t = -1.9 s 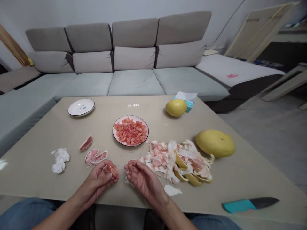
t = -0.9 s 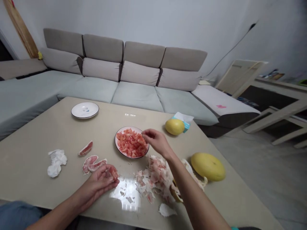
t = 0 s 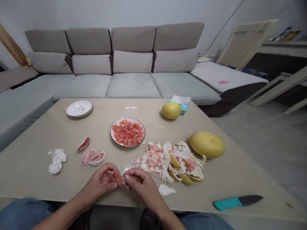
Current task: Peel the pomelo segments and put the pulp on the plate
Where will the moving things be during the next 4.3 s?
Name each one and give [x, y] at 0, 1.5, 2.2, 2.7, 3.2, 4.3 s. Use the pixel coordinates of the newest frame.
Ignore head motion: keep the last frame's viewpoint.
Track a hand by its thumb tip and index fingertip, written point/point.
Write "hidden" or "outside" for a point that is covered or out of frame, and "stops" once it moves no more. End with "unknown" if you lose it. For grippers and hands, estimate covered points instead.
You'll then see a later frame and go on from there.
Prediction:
pink pomelo segment: [118, 178] [112, 178] [111, 173] [106, 162] [106, 163] [118, 185]
left hand: [118, 183]/[118, 176] [112, 182]/[112, 174] [112, 175]/[112, 170] [106, 165]/[107, 161] [107, 167]/[108, 163] [117, 184]/[119, 184]
right hand: [124, 176]/[122, 179] [118, 183]/[118, 178] [127, 166]/[128, 170] [133, 132]/[126, 131] [129, 137]/[124, 134] [123, 187]/[124, 189]

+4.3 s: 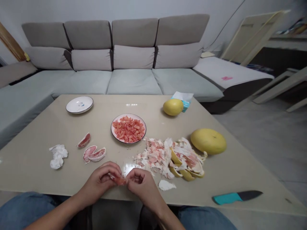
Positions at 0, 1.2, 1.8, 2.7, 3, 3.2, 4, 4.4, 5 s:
pink pomelo segment: [119, 180] [111, 169] [111, 174] [115, 176] [115, 171] [113, 168] [119, 177] [119, 178] [120, 181]
left hand: [118, 179]/[120, 179] [110, 169]/[121, 161] [110, 172]/[121, 166] [113, 178]/[119, 175] [114, 171]/[117, 165] [113, 170]/[115, 162] [122, 183]/[121, 175] [122, 185]/[121, 177] [121, 187]/[123, 178]
right hand: [124, 182]/[126, 184] [137, 168]/[132, 169] [126, 176]/[123, 171] [127, 184]/[123, 184] [138, 153]/[136, 154] [138, 135]/[133, 135] [123, 181]/[124, 177] [123, 181]/[123, 180] [124, 181]/[125, 182]

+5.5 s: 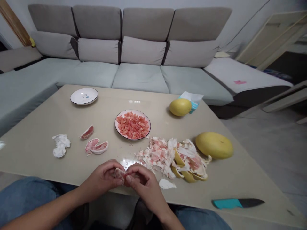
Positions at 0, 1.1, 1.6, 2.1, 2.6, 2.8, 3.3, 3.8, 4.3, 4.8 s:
pink pomelo segment: [120, 174] [113, 153] [117, 162] [119, 166] [119, 167] [119, 166] [119, 165] [114, 158] [114, 163] [120, 169]
left hand: [124, 181]/[125, 174] [113, 156]/[113, 150] [119, 166]/[118, 161] [123, 171]/[120, 165] [121, 171]/[120, 165] [122, 169]/[120, 163] [120, 168]/[119, 163] [115, 160]/[116, 156] [117, 166]/[115, 160] [123, 175]/[120, 167]
right hand: [126, 176]/[126, 177] [139, 127]/[136, 123] [122, 170]/[122, 163] [123, 172]/[123, 169] [124, 170]/[123, 170] [121, 174]/[123, 167] [129, 164]/[126, 169] [136, 136]/[135, 138] [122, 169]/[124, 159] [126, 171]/[124, 170]

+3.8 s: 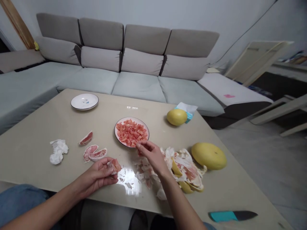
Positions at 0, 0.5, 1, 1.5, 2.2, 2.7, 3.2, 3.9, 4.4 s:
pink pomelo segment: [114, 166] [115, 171] [120, 178] [118, 173] [114, 165] [113, 164] [120, 182] [122, 185] [120, 183]
left hand: [115, 169]/[116, 164] [118, 175]/[116, 168] [123, 184]/[120, 175] [119, 177]/[119, 171] [114, 168]/[114, 164] [114, 167]/[114, 162] [125, 189]/[122, 182] stops
right hand: [136, 145]/[135, 146] [122, 178]/[124, 168] [126, 180]/[124, 180] [126, 178]/[126, 176] [134, 162]/[133, 162] [138, 140]/[134, 138] [123, 184]/[124, 184] [125, 183]/[125, 185] [122, 190]/[126, 186]

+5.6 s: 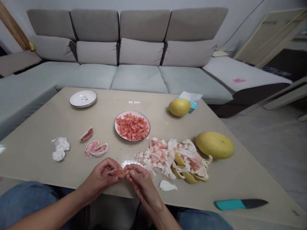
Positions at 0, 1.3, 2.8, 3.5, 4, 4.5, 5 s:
pink pomelo segment: [119, 173] [114, 179] [109, 177] [116, 181] [113, 177] [114, 167] [119, 178]
left hand: [120, 176]/[117, 171] [122, 175]/[122, 180] [121, 171]/[118, 176] [126, 175]/[125, 181] [124, 172]/[121, 179] [115, 159]/[119, 159] [121, 176]/[126, 166]
right hand: [130, 171]/[128, 168] [128, 173]/[126, 169] [143, 132]/[137, 129] [124, 177]/[122, 174] [131, 170]/[128, 170] [141, 128]/[136, 124] [128, 174]/[123, 168]

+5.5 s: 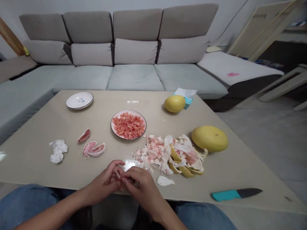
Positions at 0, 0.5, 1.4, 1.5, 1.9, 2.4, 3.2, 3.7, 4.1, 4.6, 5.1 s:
pink pomelo segment: [118, 176] [119, 175] [116, 170] [116, 169] [116, 168] [119, 170] [118, 172] [113, 161] [112, 167] [114, 168] [116, 167]
left hand: [124, 181]/[127, 166] [123, 182]/[124, 172] [119, 170]/[121, 160] [118, 169]/[120, 159] [118, 168]/[120, 158] [120, 171]/[123, 164] [117, 171]/[118, 168] [110, 159]/[111, 152] [112, 161]/[113, 160] [115, 162]/[114, 166] [119, 169]/[116, 161]
right hand: [123, 178]/[118, 179] [125, 178]/[122, 180] [128, 168]/[129, 173] [129, 166]/[130, 171] [126, 169]/[128, 167] [124, 172]/[123, 175] [126, 171]/[127, 176] [142, 162]/[139, 162] [147, 157]/[144, 154] [147, 157]/[144, 154] [126, 172]/[123, 170]

